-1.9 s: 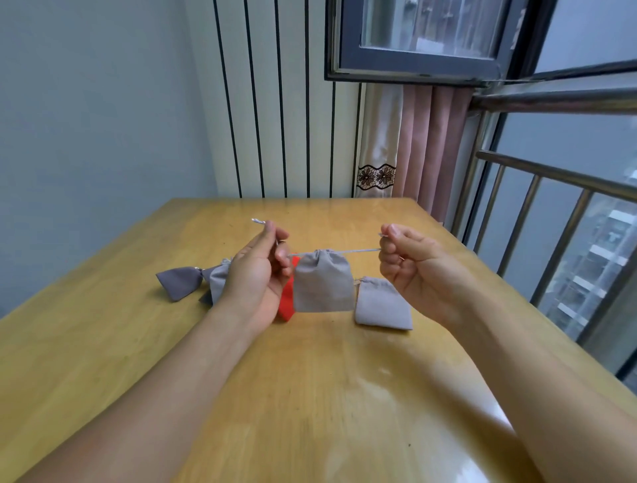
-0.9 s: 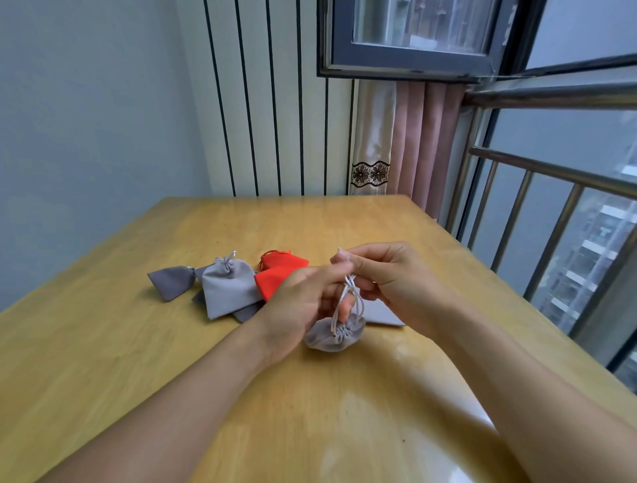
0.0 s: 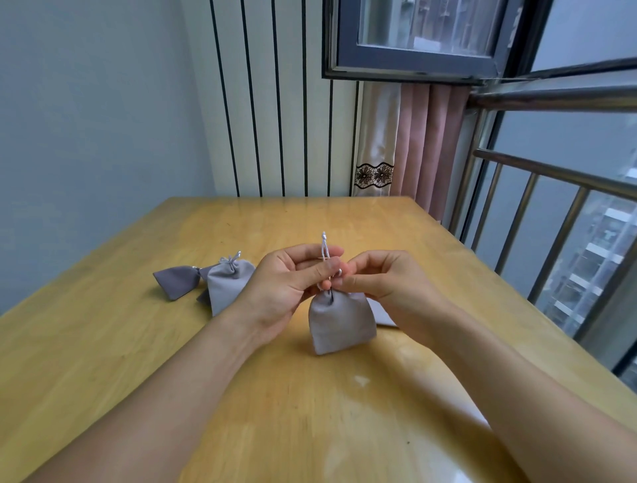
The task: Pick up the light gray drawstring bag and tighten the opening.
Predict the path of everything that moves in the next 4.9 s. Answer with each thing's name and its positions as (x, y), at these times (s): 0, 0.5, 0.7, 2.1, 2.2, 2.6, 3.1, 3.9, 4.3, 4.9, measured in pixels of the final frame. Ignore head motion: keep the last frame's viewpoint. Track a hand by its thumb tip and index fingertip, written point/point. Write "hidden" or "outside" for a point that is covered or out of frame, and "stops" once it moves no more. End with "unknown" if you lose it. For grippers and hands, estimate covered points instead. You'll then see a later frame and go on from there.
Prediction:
light gray drawstring bag: (340, 323) (322, 329) (324, 326) (354, 307) (354, 313) (342, 292) (328, 306) (329, 304) (330, 302) (337, 314)
left hand: (340, 265)/(343, 255) (333, 267)/(336, 251) (336, 266)/(336, 251) (349, 301)/(333, 305) (346, 302)/(335, 306) (339, 269)/(340, 290) (330, 254)/(337, 274) (332, 257)/(341, 267) (330, 257)/(340, 271) (335, 258)/(348, 275)
right hand: (334, 288)/(340, 280) (339, 261)/(329, 275) (344, 255)/(332, 271) (343, 285)/(342, 284) (338, 289)/(338, 287) (340, 282)/(357, 301) (344, 272)/(351, 294) (366, 269)/(367, 290) (340, 276)/(349, 293) (341, 269)/(365, 295)

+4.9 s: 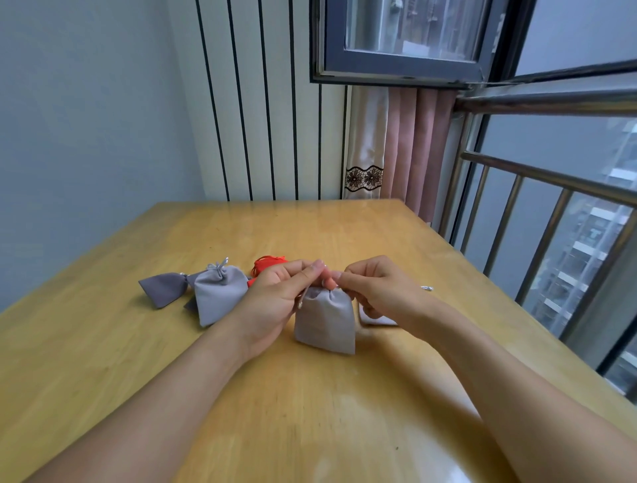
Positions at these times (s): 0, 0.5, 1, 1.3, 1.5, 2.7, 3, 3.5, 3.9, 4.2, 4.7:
light gray drawstring bag: (325, 320) (322, 328) (320, 332) (323, 321) (324, 320) (329, 332) (334, 317) (336, 310) (326, 318) (330, 309) (331, 299)
left hand: (324, 264)/(336, 280) (328, 276)/(341, 292) (332, 277)/(348, 292) (327, 268)/(340, 268) (328, 271)/(338, 268) (342, 296)/(342, 261) (334, 277)/(334, 262) (327, 266)/(330, 260) (324, 269)/(324, 261) (328, 269)/(326, 261) (325, 269)/(331, 263)
right hand: (329, 274)/(353, 300) (335, 276)/(337, 275) (339, 278)/(343, 285) (336, 263)/(337, 278) (336, 260)/(337, 276) (336, 280)/(335, 281) (334, 269)/(335, 278) (333, 268)/(331, 273) (327, 279)/(323, 283) (336, 272)/(329, 277) (336, 271)/(329, 273)

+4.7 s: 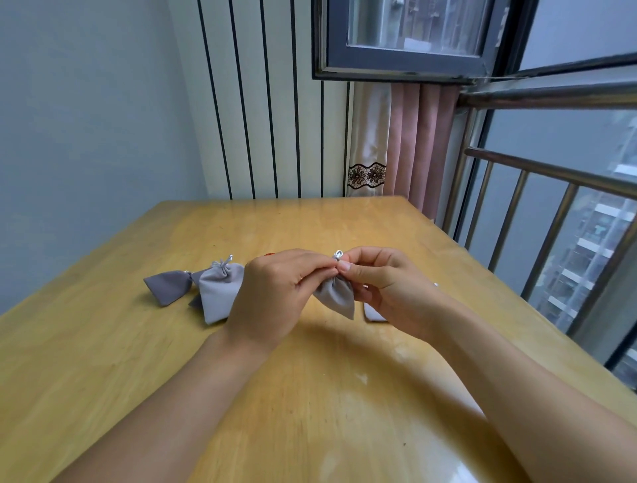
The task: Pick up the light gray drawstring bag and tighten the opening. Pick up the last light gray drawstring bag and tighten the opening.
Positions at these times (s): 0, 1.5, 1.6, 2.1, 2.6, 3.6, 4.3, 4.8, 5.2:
light gray drawstring bag: (336, 296) (345, 312) (344, 313) (339, 294) (332, 293) (289, 286) (282, 290) stops
light gray drawstring bag: (373, 314) (373, 314) (373, 314) (373, 314) (373, 314) (373, 314) (371, 307) (362, 286) (331, 276)
left hand: (330, 266)/(336, 259) (342, 271)/(338, 277) (343, 269)/(337, 274) (318, 254)/(317, 260) (314, 257)/(320, 256) (286, 262)/(280, 253) (361, 282)/(341, 285) (312, 248)/(300, 273) (292, 231)/(288, 262)
right hand: (341, 267)/(334, 270) (340, 267)/(340, 273) (338, 267)/(341, 275) (351, 245)/(352, 262) (346, 249)/(349, 269) (391, 277)/(390, 257) (345, 280)/(344, 271) (357, 247)/(348, 281) (360, 240)/(372, 263)

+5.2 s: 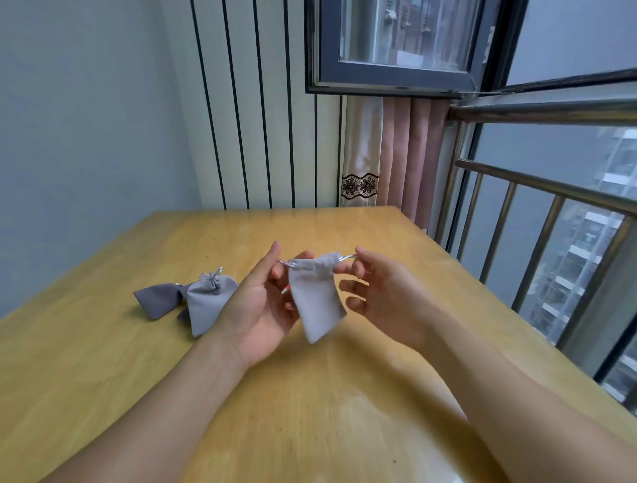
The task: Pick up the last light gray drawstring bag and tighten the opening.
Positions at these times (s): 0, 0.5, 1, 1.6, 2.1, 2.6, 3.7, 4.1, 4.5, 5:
light gray drawstring bag: (317, 296) (345, 305) (328, 306) (311, 278) (351, 270) (344, 297) (321, 317) (329, 321) (311, 321) (308, 329)
left hand: (283, 245)/(278, 276) (309, 264)/(319, 251) (286, 248)/(302, 248) (245, 241)/(248, 250) (215, 230)/(234, 241) (344, 316)/(340, 271) (305, 256)/(320, 287) (304, 250)/(321, 273) (309, 269)/(308, 249) (310, 269)/(320, 277)
right hand: (351, 253)/(362, 277) (359, 242)/(354, 253) (354, 245)/(341, 240) (378, 233)/(380, 243) (404, 222)/(403, 232) (372, 235)/(368, 248) (337, 276)/(352, 307) (332, 272)/(358, 304) (332, 284)/(342, 308) (329, 284)/(335, 304)

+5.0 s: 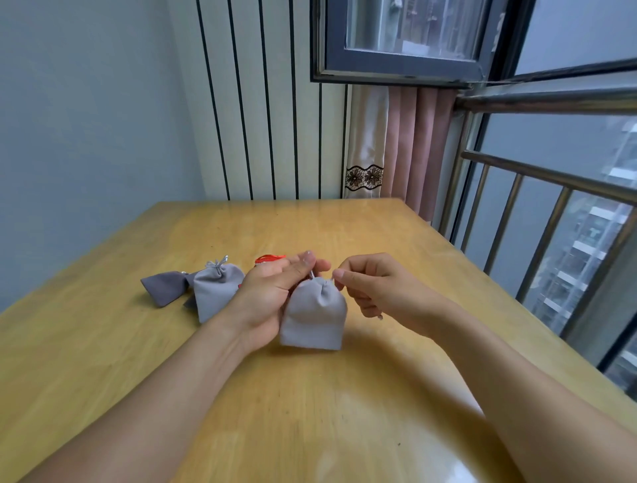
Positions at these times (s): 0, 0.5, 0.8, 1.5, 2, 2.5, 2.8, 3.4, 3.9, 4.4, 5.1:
light gray drawstring bag: (315, 316) (314, 341) (327, 342) (333, 332) (307, 331) (319, 329) (330, 327) (316, 328) (316, 326) (314, 325) (325, 315)
left hand: (316, 257)/(326, 265) (328, 282)/(306, 231) (338, 283)/(325, 258) (324, 275)/(324, 262) (330, 282)/(330, 268) (324, 286)/(323, 268) (321, 286)/(321, 267) (324, 274)/(320, 261) (321, 274)/(318, 263) (325, 266)/(313, 294) (322, 256)/(318, 288)
right hand: (335, 272)/(340, 292) (341, 284)/(320, 259) (346, 258)/(340, 255) (344, 272)/(341, 279) (320, 307)/(322, 302) (320, 296)/(330, 298) (328, 280)/(335, 292) (329, 283)/(331, 285) (334, 265)/(319, 270) (342, 254)/(325, 262) (347, 246)/(332, 257)

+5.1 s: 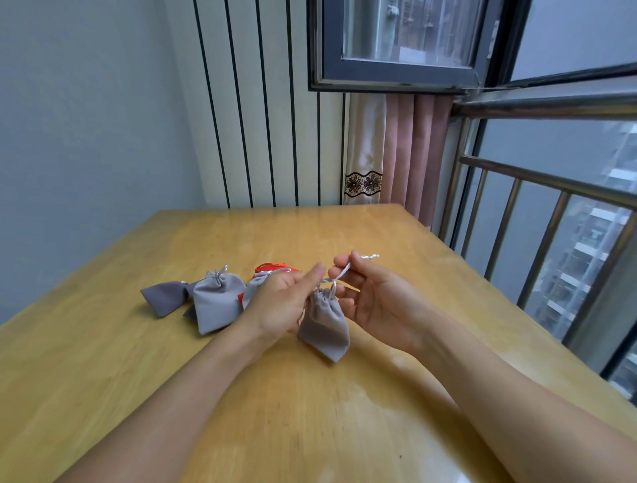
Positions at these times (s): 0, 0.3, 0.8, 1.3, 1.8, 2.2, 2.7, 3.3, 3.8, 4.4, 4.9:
light gray drawstring bag: (324, 325) (331, 285) (324, 301) (333, 306) (320, 303) (317, 333) (310, 329) (327, 343) (337, 339) (339, 338) (340, 344)
left hand: (321, 265)/(317, 298) (301, 256)/(284, 283) (332, 292)/(300, 319) (327, 291)/(316, 317) (314, 281)/(311, 308) (327, 277)/(331, 304) (316, 274)/(331, 281) (328, 292)/(339, 299) (330, 289)/(344, 297) (329, 290)/(336, 283) (324, 271)/(335, 297)
right hand: (346, 255)/(331, 266) (358, 248)/(349, 263) (337, 263)/(326, 281) (337, 266)/(327, 284) (328, 290)/(349, 313) (326, 286)/(352, 308) (332, 286)/(340, 311) (325, 296)/(331, 290) (335, 297)/(347, 297) (329, 278)/(337, 284) (322, 289)/(328, 292)

